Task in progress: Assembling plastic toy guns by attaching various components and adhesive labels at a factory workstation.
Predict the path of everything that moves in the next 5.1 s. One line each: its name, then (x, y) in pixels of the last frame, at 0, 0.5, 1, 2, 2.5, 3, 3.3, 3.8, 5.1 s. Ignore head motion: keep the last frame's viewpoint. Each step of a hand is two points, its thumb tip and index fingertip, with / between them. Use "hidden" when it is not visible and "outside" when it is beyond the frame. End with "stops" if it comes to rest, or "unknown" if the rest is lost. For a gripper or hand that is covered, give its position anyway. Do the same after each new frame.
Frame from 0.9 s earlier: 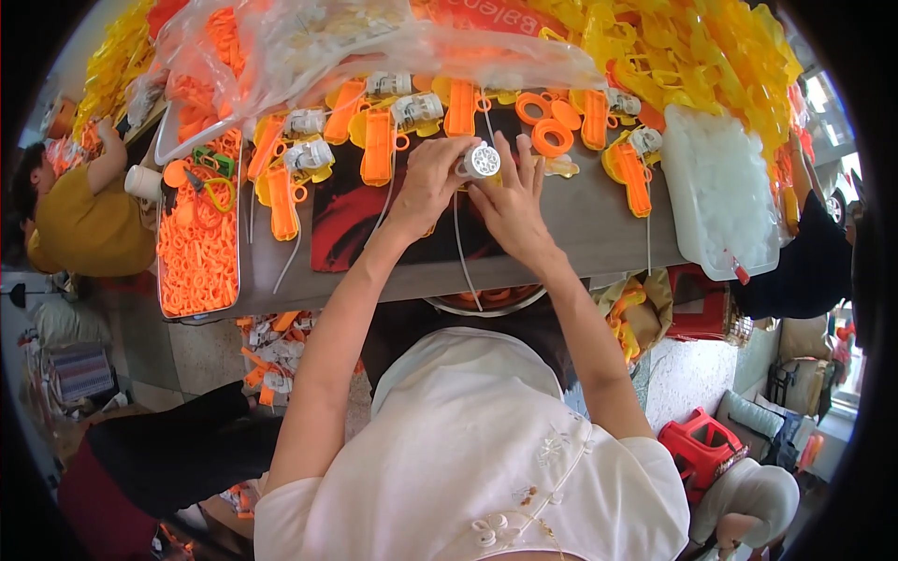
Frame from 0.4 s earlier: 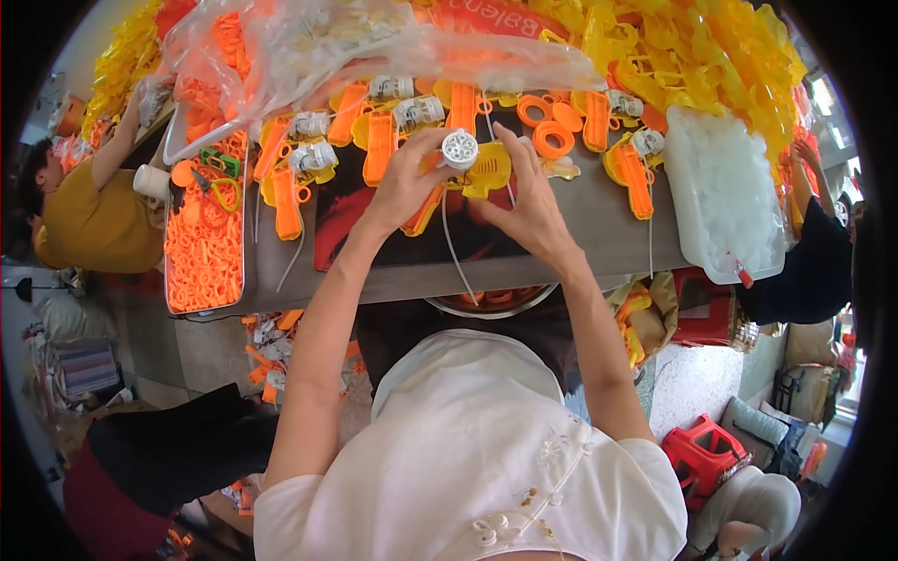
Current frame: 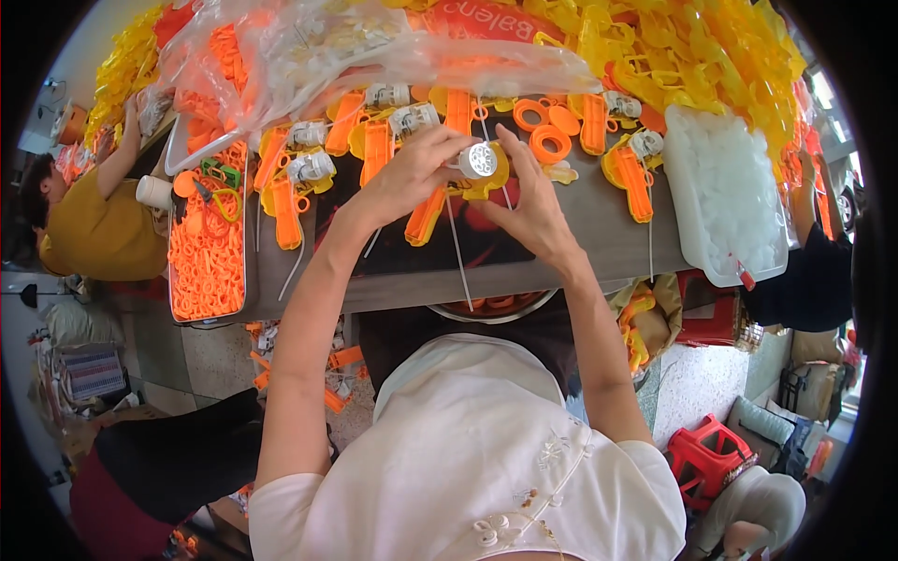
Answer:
orange and yellow toy gun with white motor: (449, 185) (452, 179) (468, 207) (451, 198) (454, 200) (453, 196) (449, 197) (445, 197) (494, 237)
small orange ring trigger: hidden hidden hidden (506, 228) (509, 253) (483, 242) (467, 236) (438, 224) (510, 259)
left hand: (456, 173)/(475, 140) (463, 174)/(474, 145) (465, 218)/(474, 187) (460, 218)/(440, 190) (447, 202)/(437, 195) (449, 203)/(439, 192) (453, 202)/(437, 191) (446, 198)/(439, 182) (465, 241)/(463, 210)
right hand: (479, 204)/(499, 128) (470, 198)/(500, 123) (514, 192)/(517, 158) (519, 224)/(516, 212) (517, 272)/(508, 251) (464, 241)/(458, 221) (475, 247)/(457, 223) (484, 210)/(474, 178) (544, 240)/(536, 208)

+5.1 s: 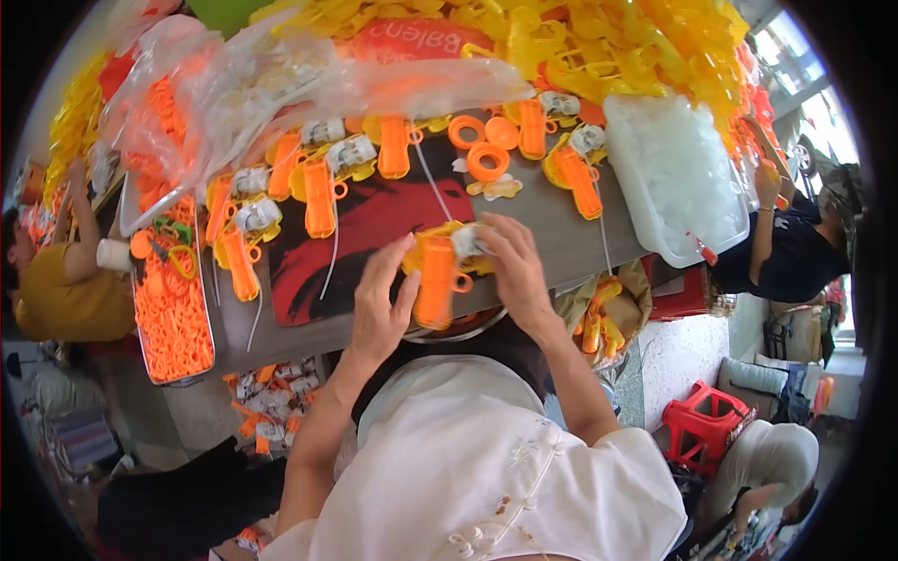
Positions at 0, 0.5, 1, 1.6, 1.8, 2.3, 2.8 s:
orange and yellow toy gun with white motor: (442, 264) (506, 265) (494, 170) stops
small orange ring trigger: (462, 282) (489, 228) (514, 180) stops
left hand: (417, 270)/(410, 239) (451, 223)/(447, 193) (447, 227)/(441, 196) (456, 234)/(454, 203) stops
right hand: (496, 255)/(483, 226) (488, 246)/(515, 201) (505, 115)/(529, 88) outside/(506, 4) outside/(498, 1) outside outside

